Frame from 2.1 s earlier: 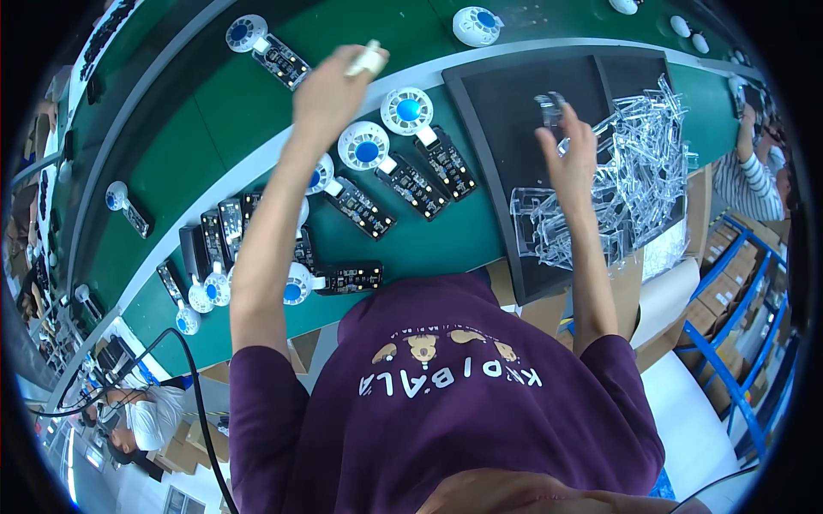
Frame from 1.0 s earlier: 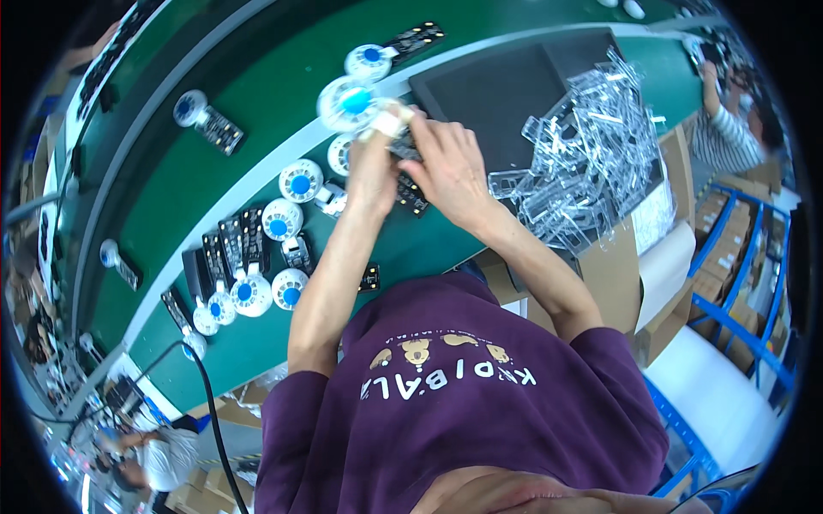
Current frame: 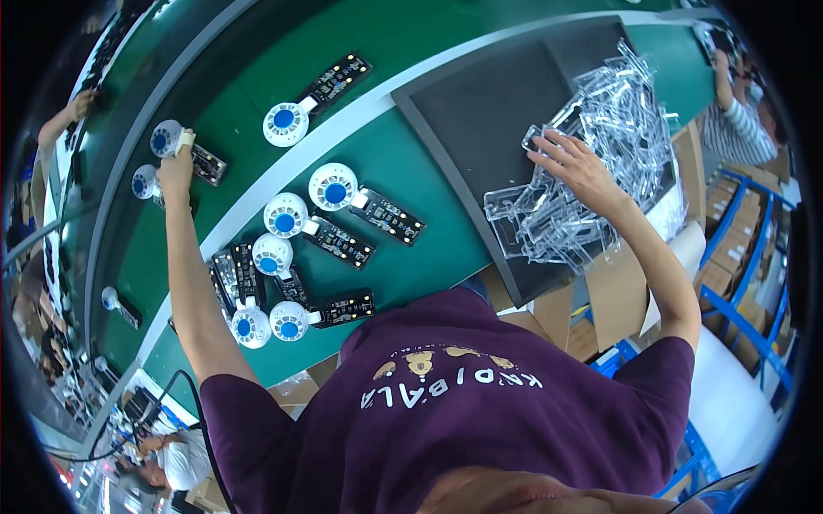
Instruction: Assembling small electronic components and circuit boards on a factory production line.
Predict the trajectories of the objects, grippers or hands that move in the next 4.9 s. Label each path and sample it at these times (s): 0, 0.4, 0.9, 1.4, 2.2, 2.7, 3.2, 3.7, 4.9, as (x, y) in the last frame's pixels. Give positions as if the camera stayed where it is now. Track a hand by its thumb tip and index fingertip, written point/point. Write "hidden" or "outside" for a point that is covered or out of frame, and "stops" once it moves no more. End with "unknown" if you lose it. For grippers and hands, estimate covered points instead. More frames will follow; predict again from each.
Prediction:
white mini fan with circuit-board handle: (183, 149) (140, 224) stops
white mini fan with circuit-board handle: (310, 103) (304, 99) (282, 106) (230, 139) (289, 89) (174, 165) stops
white mini fan with circuit-board handle: hidden (381, 11) (381, 11) (381, 11) (381, 11) (381, 11) (344, 17) (345, 78) (279, 70)
clear plastic cover: (206, 164) (150, 239) (150, 239) (150, 239) (150, 239) (150, 239) (150, 239) (150, 239) hidden
clear plastic cover: (540, 141) (409, 123) (250, 121) (196, 193) (339, 109) (189, 175) stops
clear plastic cover: hidden hidden hidden hidden hidden (549, 119) (485, 120) (381, 95) (302, 90)
left hand: (190, 135)/(186, 151) (282, 107)/(273, 117) (255, 105)/(257, 104) (239, 115)/(253, 99) (296, 67)/(301, 67) (287, 58)/(256, 64) (328, 15)/(286, 14) (326, 50)/(315, 55) (293, 54)/(284, 60)
right hand: (570, 167)/(537, 151) (472, 128)/(454, 82) (321, 96)/(289, 76) (304, 124)/(265, 88) (461, 94)/(465, 104) (554, 85)/(559, 67) (502, 122)/(482, 96) (377, 119)/(378, 74) (552, 125)/(561, 125)

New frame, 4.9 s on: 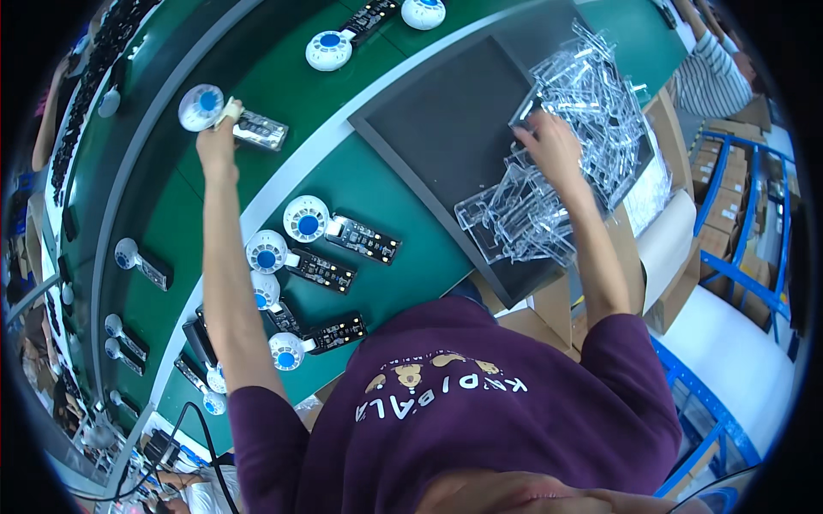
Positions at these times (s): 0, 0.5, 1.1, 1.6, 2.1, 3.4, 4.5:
white mini fan with circuit-board handle: (229, 118) (131, 309) stops
white mini fan with circuit-board handle: (347, 36) (323, 46) (274, 156) (302, 158) (277, 180) (153, 259) (153, 259)
white mini fan with circuit-board handle: (427, 10) (427, 10) (427, 10) (427, 10) (427, 10) (287, 107) (298, 152)
clear plastic cover: (260, 130) (140, 313) stops
clear plastic cover: (527, 111) (493, 109) (424, 109) (326, 174) (322, 179) (164, 271) (164, 271)
clear plastic cover: hidden hidden hidden hidden hidden (484, 119) (344, 147)
left hand: (236, 103)/(230, 110) (321, 60)/(281, 73) (229, 127)/(237, 120) (268, 126)/(269, 124) (285, 160)/(292, 137) (292, 115)/(250, 117) (315, 130)/(310, 122)
right hand: (513, 127)/(523, 124) (497, 114)/(505, 112) (448, 115)/(434, 86) (343, 187)/(326, 151) (333, 178)/(328, 145) (482, 132)/(499, 101) (378, 103)/(364, 110)

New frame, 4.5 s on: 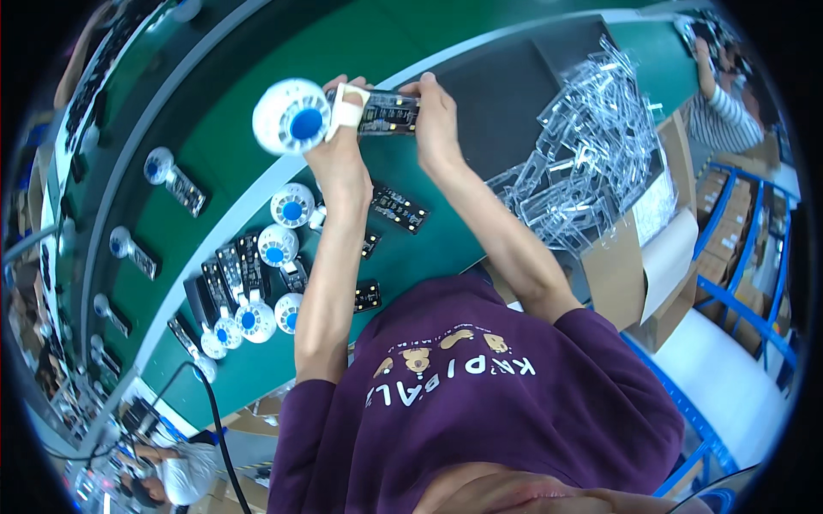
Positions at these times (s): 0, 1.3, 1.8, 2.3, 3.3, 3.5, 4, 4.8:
white mini fan with circuit-board handle: (334, 113) (244, 102) stops
white mini fan with circuit-board handle: (379, 198) (406, 161) (407, 143) (391, 127) (287, 82) (307, 66) (231, 136) (231, 136)
white mini fan with circuit-board handle: hidden hidden hidden (472, 25) (472, 25) (472, 25) (443, 25) (433, 62)
clear plastic cover: (383, 113) (258, 112) stops
clear plastic cover: hidden (446, 148) (423, 151) (421, 134) (311, 97) (327, 89) (238, 152) (238, 152)
clear plastic cover: hidden hidden (522, 161) (522, 161) (523, 156) (524, 156) (510, 139) (497, 93)
left hand: (352, 94)/(344, 87) (412, 145)/(369, 125) (395, 124)/(374, 115) (389, 117)/(378, 102) (280, 80)/(272, 91) (287, 69)/(257, 67) (412, 34)/(374, 37) (410, 38)/(384, 44)
right hand: (414, 79)/(397, 84) (472, 158)/(456, 140) (437, 173)/(441, 137) (432, 164)/(430, 119) (528, 160)/(522, 143) (536, 168)/(528, 153) (494, 123)/(488, 106) (489, 119)/(506, 85)

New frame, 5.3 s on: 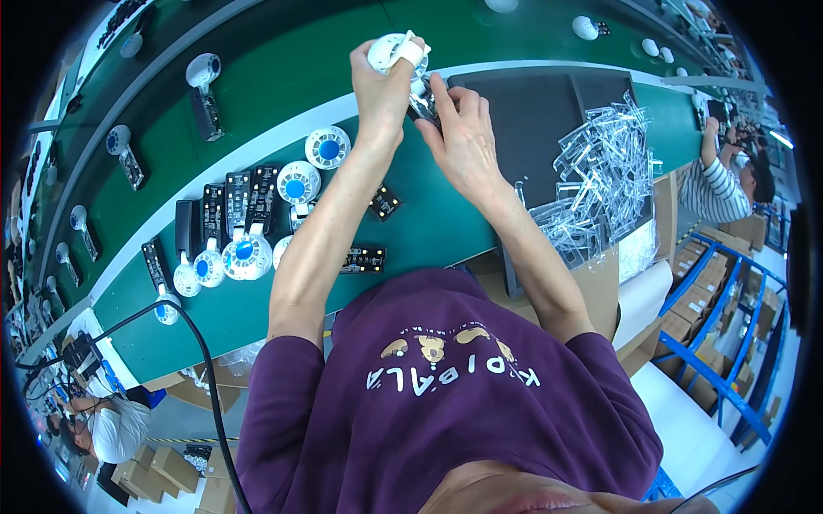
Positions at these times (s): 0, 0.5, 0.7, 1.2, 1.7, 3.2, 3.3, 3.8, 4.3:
white mini fan with circuit-board handle: (411, 80) (426, 94) (500, 67) (474, 79) (311, 31) (80, 279) stops
white mini fan with circuit-board handle: (350, 171) (350, 171) (350, 171) (350, 171) (350, 171) (390, 138) (373, 151) (371, 182) (353, 83)
clear plastic cover: (424, 102) (424, 110) (426, 107) (459, 93) (317, 45) (258, 91) stops
clear plastic cover: (532, 199) (532, 199) (532, 199) (532, 199) (507, 208) (404, 153) (395, 169) (418, 173) (387, 94)
left hand: (421, 42)/(381, 41) (397, 80)/(403, 69) (388, 82)/(390, 70) (424, 105)/(391, 77) (287, 29)/(282, 37) (364, 143)/(361, 136) (371, 145)/(378, 138) (401, 166)/(380, 134) (354, 64)/(354, 71)
right hand: (425, 126)/(440, 79) (424, 129)/(425, 69) (430, 103)/(436, 69) (475, 71)/(441, 85) (505, 213)/(517, 210) (404, 169)/(416, 131) (402, 177)/(410, 135) (464, 125)/(423, 135) (433, 93)/(419, 102)

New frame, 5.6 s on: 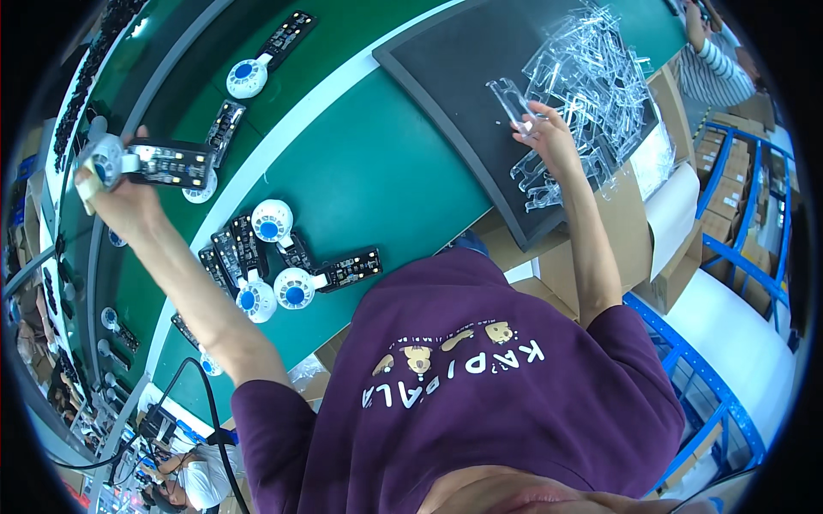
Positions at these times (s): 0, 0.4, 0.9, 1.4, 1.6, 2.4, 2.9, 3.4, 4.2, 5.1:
white mini fan with circuit-board handle: (141, 162) (306, 141) (292, 181) (261, 171) (254, 182) (177, 108) (106, 373) stops
white mini fan with circuit-board handle: (266, 58) (266, 58) (266, 58) (266, 58) (266, 58) (166, 191) (145, 173) (105, 240) (167, 297) (120, 251)
clear plastic cover: (512, 104) (496, 111) (338, 181) (285, 188) (281, 195) (203, 94) (159, 114) (159, 114) (159, 114) hidden
clear plastic cover: hidden hidden hidden hidden hidden hidden (541, 78) (531, 63) (183, 368) (150, 245)
left hand: (92, 158)/(104, 141) (250, 106)/(267, 95) (291, 104)/(287, 97) (253, 129)/(263, 109) (275, 138)/(287, 124) (157, 213)/(146, 223) (134, 200)/(129, 205) (90, 223)/(76, 233) (174, 195)/(168, 161) (133, 228)/(127, 223)
right hand: (521, 119)/(523, 99) (501, 119)/(512, 93) (397, 168)/(384, 122) (354, 169)/(330, 123) (340, 157)/(319, 125) (253, 49)/(257, 50) (548, 84)/(536, 62) (528, 68)/(514, 40) (276, 206)/(248, 143) (340, 75)/(334, 77)

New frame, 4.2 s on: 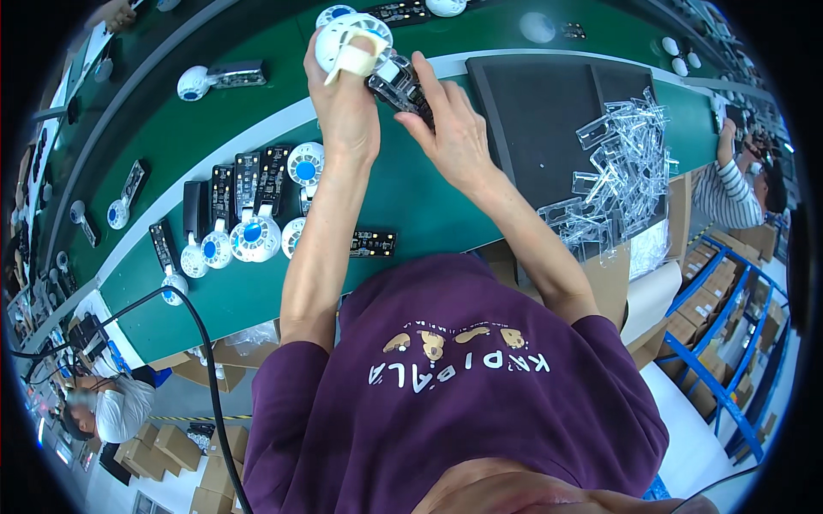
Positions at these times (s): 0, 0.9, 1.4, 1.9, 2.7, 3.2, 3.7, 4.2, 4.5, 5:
white mini fan with circuit-board handle: (375, 67) (222, 73) (125, 135) stops
white mini fan with circuit-board handle: (360, 17) (360, 17) (360, 17) (247, 63) (348, 76) (346, 85) (380, 18) outside stops
white mini fan with circuit-board handle: (450, 5) (450, 5) (450, 5) (450, 5) (450, 5) (450, 5) (450, 5) (233, 92) (216, 77) (361, 75)
white mini fan with circuit-board handle: (549, 28) (549, 28) (549, 28) (549, 28) (549, 28) (549, 28) (549, 28) (549, 28) (356, 36) (469, 130)
clear plastic cover: (401, 87) (249, 89) (191, 115) (133, 151) (133, 151) (133, 151) (133, 151) (133, 151) hidden hidden
clear plastic cover: hidden hidden (605, 135) (562, 134) (364, 99) (393, 96) (415, 19) outside stops
left hand: (362, 45)/(345, 31) (226, 78)/(218, 73) (248, 57)/(215, 66) (221, 57)/(217, 72) (312, 49)/(298, 47) (365, 66)/(368, 53) (375, 27)/(349, 14) (228, 100)/(207, 102) (219, 70)/(179, 69) (363, 3)/(379, 11)
right hand: (399, 117)/(419, 61) (476, 70)/(467, 69) (591, 127)/(610, 139) (571, 134)/(560, 133) (381, 124)/(385, 75) (422, 78)/(420, 58) (462, 6)/(436, 19) (366, 59)/(355, 26) (365, 115)/(362, 79) (608, 125)/(624, 112)

